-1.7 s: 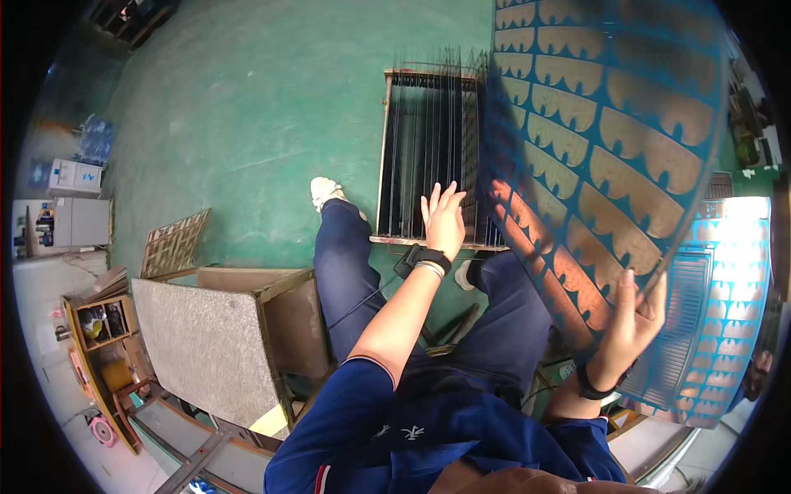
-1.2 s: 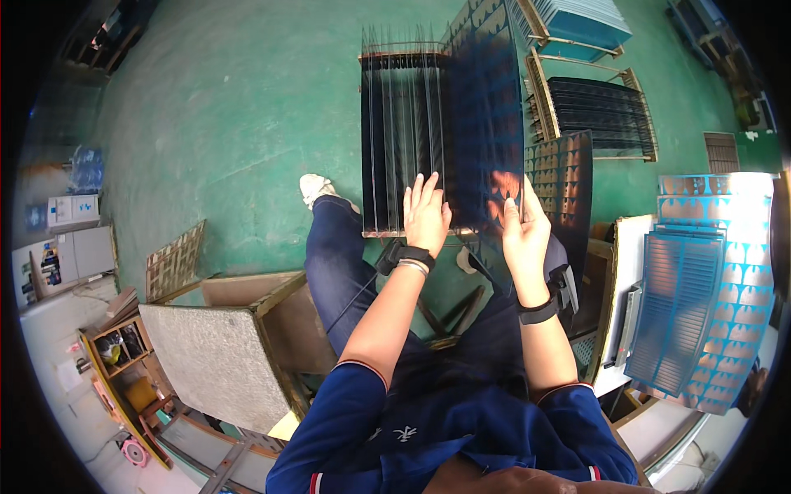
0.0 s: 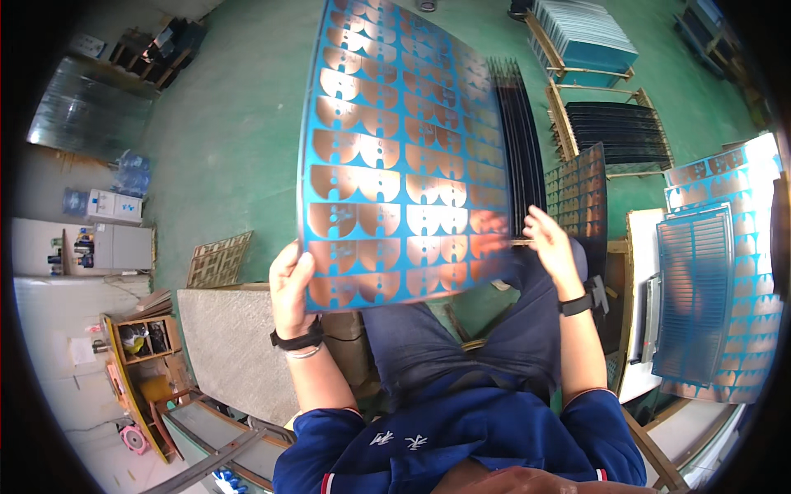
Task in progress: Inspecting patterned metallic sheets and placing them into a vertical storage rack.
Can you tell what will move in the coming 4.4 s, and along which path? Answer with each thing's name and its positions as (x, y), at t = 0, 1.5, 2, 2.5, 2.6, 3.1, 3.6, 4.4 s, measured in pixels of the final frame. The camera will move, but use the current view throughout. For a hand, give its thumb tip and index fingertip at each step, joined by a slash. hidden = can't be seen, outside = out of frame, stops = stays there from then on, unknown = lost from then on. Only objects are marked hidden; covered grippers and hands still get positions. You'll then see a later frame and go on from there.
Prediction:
blue patterned metal sheet: (408, 154) (485, 208) (502, 272) (509, 260) (517, 256) (496, 231) (485, 236) (485, 243)
left hand: (308, 257)/(317, 241) (321, 290)/(328, 284) (311, 292)/(303, 285) (324, 284)/(346, 256) (334, 286)/(352, 259) (360, 272)/(362, 240) (348, 269)/(347, 236) (340, 271)/(342, 242)
right hand: (532, 229)/(532, 209) (676, 280)/(673, 251) (688, 242)/(689, 224) (668, 276)/(661, 255) (667, 275)/(660, 253) (664, 274)/(657, 254) (655, 276)/(651, 267) (657, 282)/(652, 259)

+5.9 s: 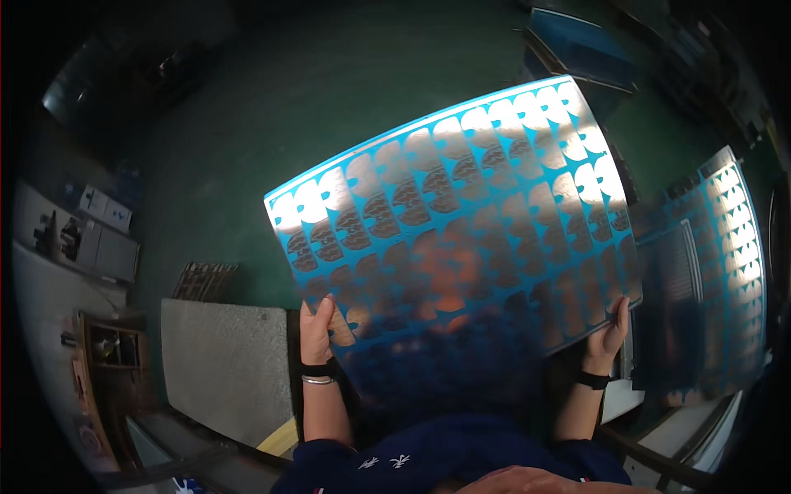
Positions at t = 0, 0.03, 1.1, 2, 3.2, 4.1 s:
blue patterned metal sheet: (463, 247) (457, 250) (574, 168) (480, 180) hidden hidden
blue patterned metal sheet: hidden hidden hidden hidden (391, 208) (457, 245)
left hand: (323, 299)/(317, 282) (326, 298)/(320, 281) (463, 276)/(474, 284) (452, 254)/(456, 240) (268, 282)/(273, 285) (397, 324)/(395, 298)
right hand: (626, 300)/(620, 286) (627, 298)/(620, 285) (619, 274)/(625, 250) (494, 229)/(499, 206) (515, 259)/(511, 246) (552, 286)/(543, 268)

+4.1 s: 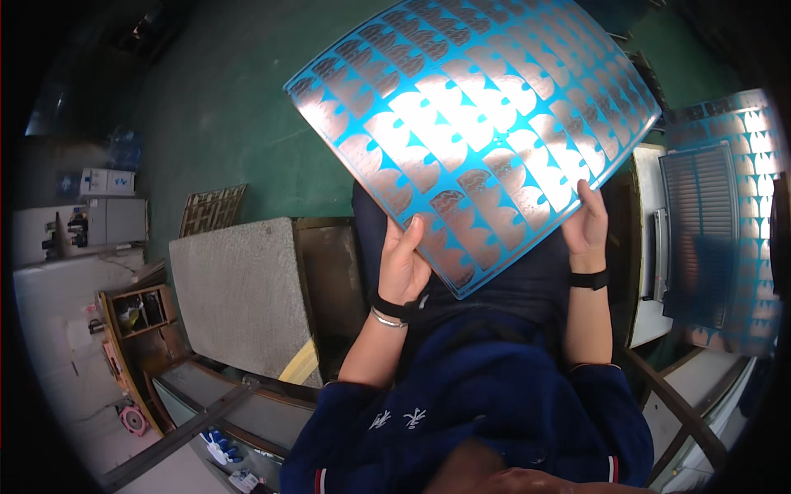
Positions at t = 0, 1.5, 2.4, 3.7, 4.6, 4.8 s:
blue patterned metal sheet: (482, 123) (509, 157) (495, 149) (522, 217) (496, 147) (488, 141)
left hand: (416, 219)/(412, 188) (333, 207)/(345, 212) (332, 211)/(347, 219) (338, 200)/(324, 174) (354, 174)/(359, 150) (348, 174)/(352, 150)
right hand: (591, 180)/(579, 159) (684, 231)/(662, 198) (655, 181)/(644, 185) (685, 176)/(676, 157) (669, 204)/(659, 184) (661, 201)/(651, 186)

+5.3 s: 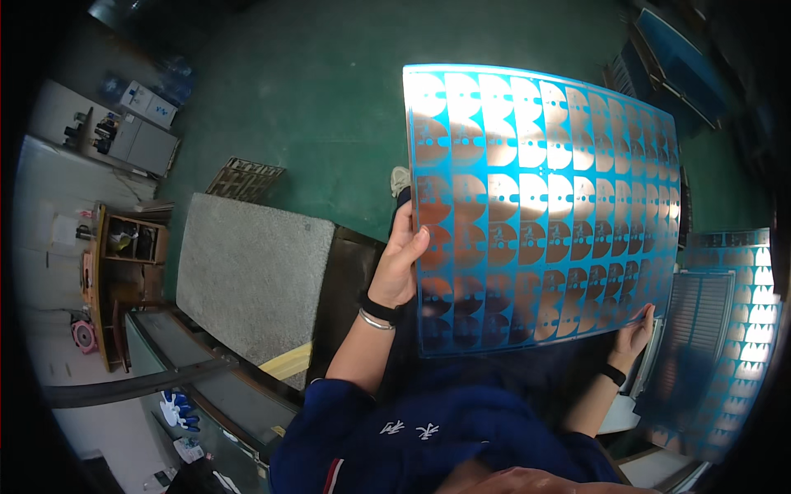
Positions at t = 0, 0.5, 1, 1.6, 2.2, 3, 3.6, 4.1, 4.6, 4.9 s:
blue patterned metal sheet: (550, 207) (558, 203) (558, 188) (565, 216) (648, 176) (567, 147) hidden hidden hidden hidden
blue patterned metal sheet: hidden hidden hidden hidden hidden hidden hidden hidden (613, 156) (547, 153)
left hand: (428, 228)/(428, 197) (425, 237)/(417, 202) (390, 225)/(379, 197) (383, 222)/(384, 199) (505, 236)/(514, 230) (492, 213)/(497, 209) (505, 216)/(509, 197) (505, 216)/(508, 195) (475, 221)/(491, 211) (488, 242)/(495, 219)
right hand: (654, 307)/(651, 302) (656, 313)/(656, 301) (654, 314)/(662, 289) (655, 305)/(658, 282) (658, 285)/(661, 267) (569, 197)/(579, 180) (538, 188)/(546, 165) (531, 192)/(534, 189) (677, 267)/(669, 255) (604, 275)/(598, 247)

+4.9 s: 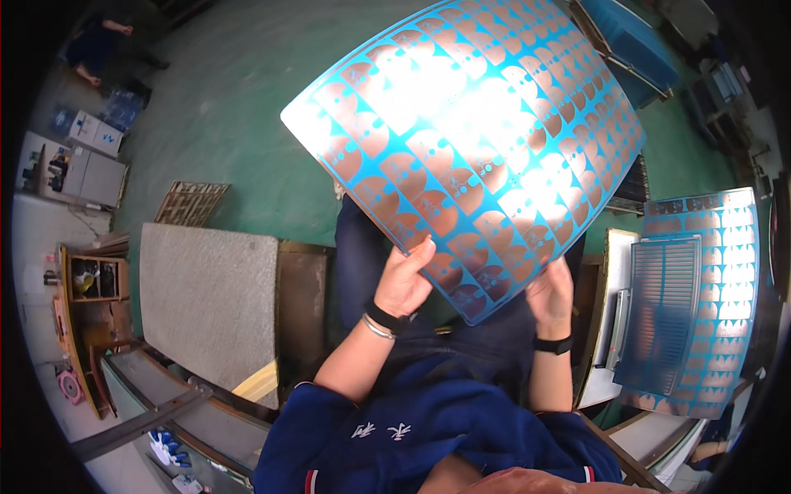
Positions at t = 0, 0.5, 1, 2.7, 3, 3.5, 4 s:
blue patterned metal sheet: (482, 142) (479, 194) (484, 204) (505, 220) (511, 230) (494, 213) (505, 188)
left hand: (428, 242)/(433, 217) (347, 239)/(351, 219) (332, 238)/(334, 219) (352, 235)/(344, 197) (358, 233)/(361, 203) (325, 232)/(329, 204) (310, 241)/(309, 215)
right hand: (557, 259)/(548, 230) (639, 257)/(641, 237) (655, 270)/(643, 244) (654, 259)/(645, 238) (650, 267)/(637, 244) (654, 289)/(641, 257) (626, 279)/(621, 253)

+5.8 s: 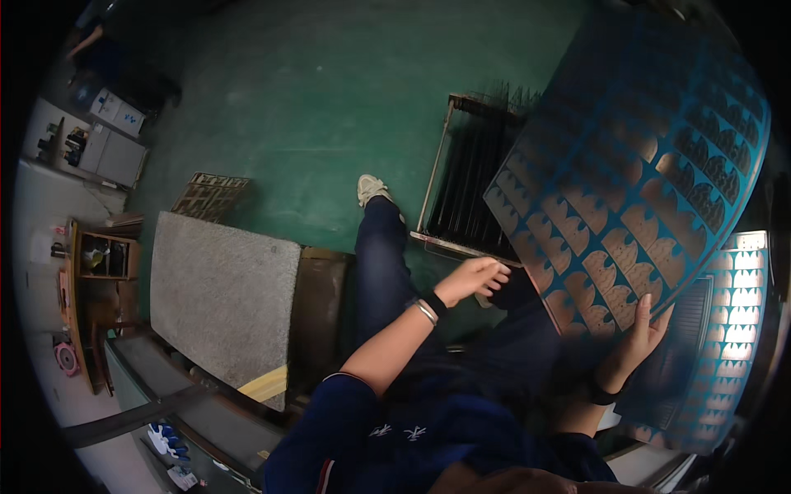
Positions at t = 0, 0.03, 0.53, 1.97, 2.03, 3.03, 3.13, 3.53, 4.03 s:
blue patterned metal sheet: (637, 185) (637, 186) (547, 153) hidden hidden hidden hidden hidden hidden
blue patterned metal sheet: hidden hidden hidden (448, 195) (452, 214) (503, 236) (503, 242) (508, 248) (508, 233)
left hand: (499, 264)/(505, 272) (493, 259)/(499, 266) (466, 223)/(470, 221) (307, 219)/(326, 207) (310, 230)/(329, 215) (369, 268)/(378, 248) (365, 266)/(373, 245) (349, 262)/(353, 246) (338, 272)/(337, 250)
right hand: (648, 299)/(658, 278) (646, 295)/(657, 275) (550, 219)/(563, 201) (557, 241)/(547, 232) (567, 245)/(553, 237) (655, 306)/(656, 283) (659, 309)/(658, 285) (668, 321)/(662, 290) (669, 327)/(654, 298)

